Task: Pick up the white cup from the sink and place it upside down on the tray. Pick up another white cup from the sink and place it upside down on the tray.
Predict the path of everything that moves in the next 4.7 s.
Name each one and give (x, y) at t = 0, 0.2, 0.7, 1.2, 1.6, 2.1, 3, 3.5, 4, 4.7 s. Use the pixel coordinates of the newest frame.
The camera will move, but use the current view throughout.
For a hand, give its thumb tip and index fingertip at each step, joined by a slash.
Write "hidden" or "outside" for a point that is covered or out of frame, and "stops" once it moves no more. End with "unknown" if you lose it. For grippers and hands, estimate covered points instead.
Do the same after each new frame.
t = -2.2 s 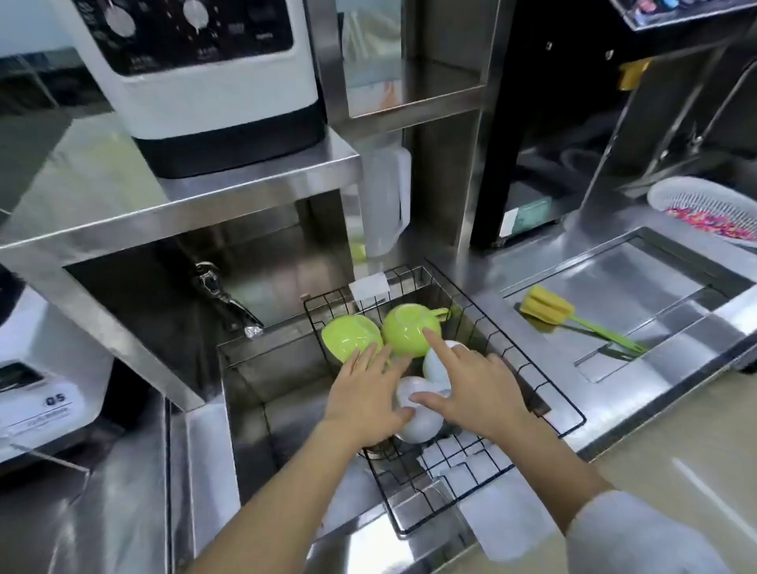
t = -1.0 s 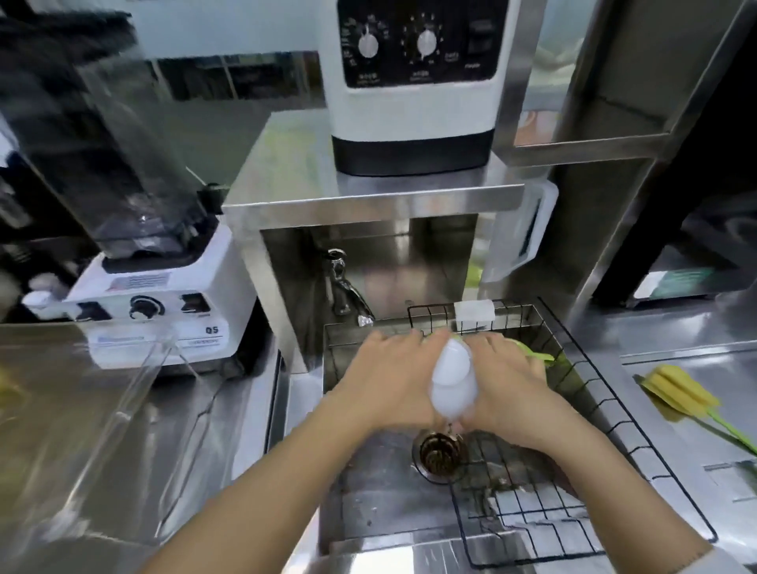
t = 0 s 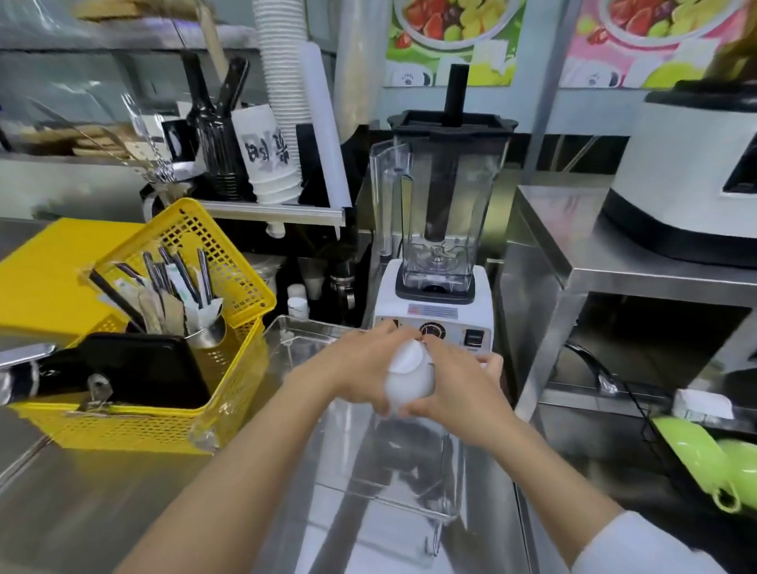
white cup with black logo: outside outside outside outside outside outside outside (440, 306) (309, 342) (324, 362)
left hand: (387, 414)/(421, 338) (389, 415)/(422, 344) (459, 359)/(468, 289) (724, 404)/(697, 340) outside outside outside/(736, 327) (436, 351)/(419, 261) (323, 370)/(305, 302) (364, 332)/(349, 285)
right hand: (390, 403)/(416, 333) (387, 401)/(415, 341) (439, 367)/(465, 303) (685, 396)/(698, 341) outside outside outside/(738, 321) (427, 351)/(419, 255) (310, 376)/(300, 309) (350, 328)/(346, 276)

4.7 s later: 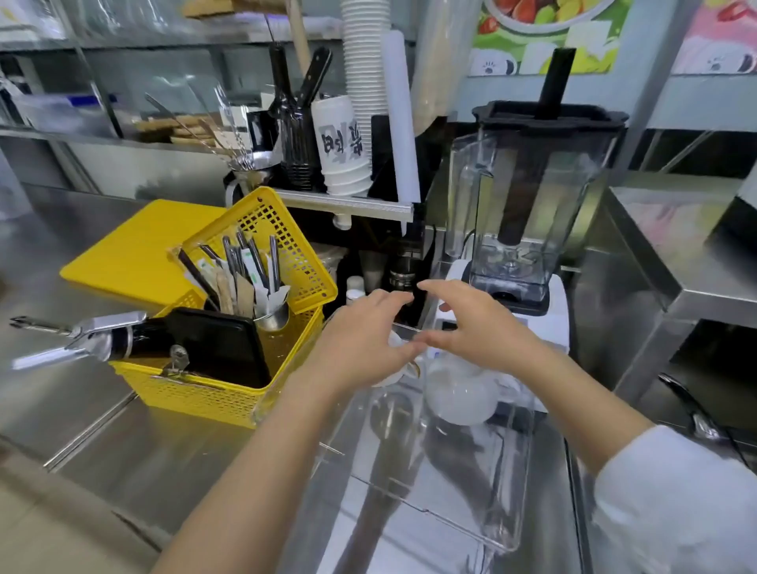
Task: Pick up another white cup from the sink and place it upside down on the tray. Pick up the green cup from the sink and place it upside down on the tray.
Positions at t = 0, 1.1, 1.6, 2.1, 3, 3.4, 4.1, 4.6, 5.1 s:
large green cup: hidden outside outside outside (530, 399) (456, 442) (463, 450) (471, 460) (471, 460)
left hand: (427, 335)/(415, 285) outside outside outside (570, 478)/(536, 355) (462, 517)/(453, 394) (475, 526)/(461, 397) (653, 445)/(626, 342) outside
right hand: (412, 330)/(413, 275) outside outside outside (571, 440)/(608, 401) (472, 480)/(495, 419) (481, 476)/(487, 432) (606, 459)/(622, 402) outside

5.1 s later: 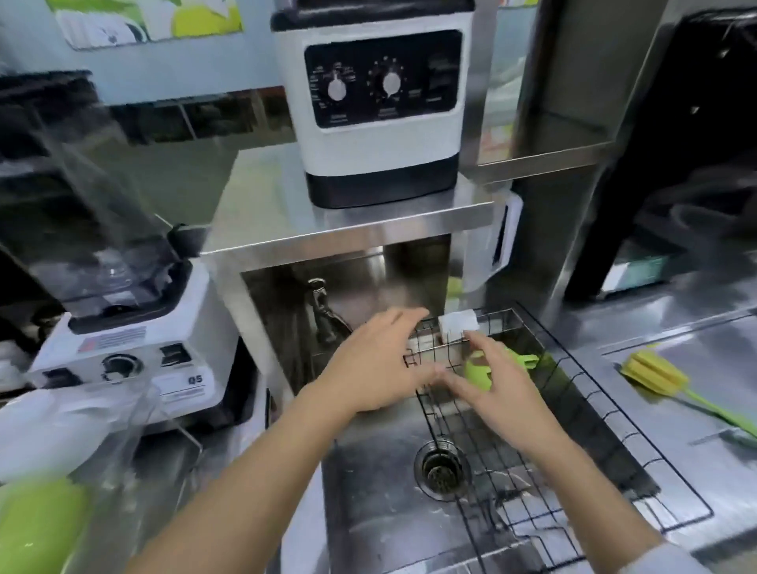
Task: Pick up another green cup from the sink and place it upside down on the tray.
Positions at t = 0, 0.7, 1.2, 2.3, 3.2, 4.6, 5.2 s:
green cup: (491, 368) (491, 378) (493, 348) outside outside outside outside
left hand: (448, 361)/(432, 302) (503, 408)/(477, 339) (494, 380)/(476, 310) outside outside outside outside
right hand: (440, 372)/(458, 325) (493, 402)/(498, 332) (494, 396)/(491, 326) outside outside outside outside

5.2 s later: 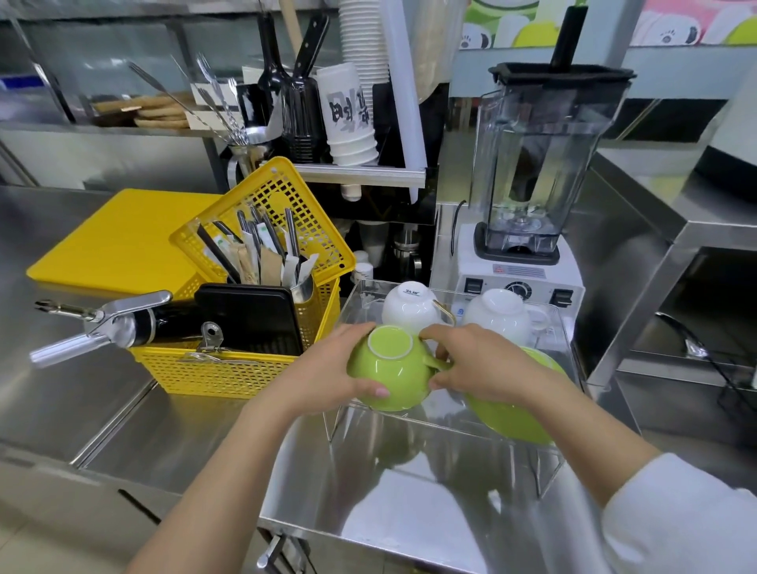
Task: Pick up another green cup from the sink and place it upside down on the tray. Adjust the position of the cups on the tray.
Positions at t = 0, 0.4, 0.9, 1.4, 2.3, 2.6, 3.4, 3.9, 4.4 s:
plain white cup: (497, 320) (497, 320) (497, 320) (497, 320) (489, 318) (488, 319) (482, 322) stops
large green cup: (518, 396) (518, 396) (518, 396) (513, 393) (498, 390) stops
left hand: (392, 388)/(384, 318) (420, 365)/(407, 306) (523, 385)/(514, 316) (529, 411)/(524, 332) (495, 319)/(481, 281) (500, 331)/(480, 289) (428, 288)/(427, 263) (415, 307)/(399, 276) (413, 305)/(399, 271)
right hand: (428, 384)/(423, 343) (434, 357)/(432, 309) (523, 418)/(542, 324) (549, 429)/(518, 346) (558, 328)/(548, 307) (531, 320)/(529, 311) (479, 297)/(482, 285) (434, 308)/(438, 310) (434, 301)/(435, 294)

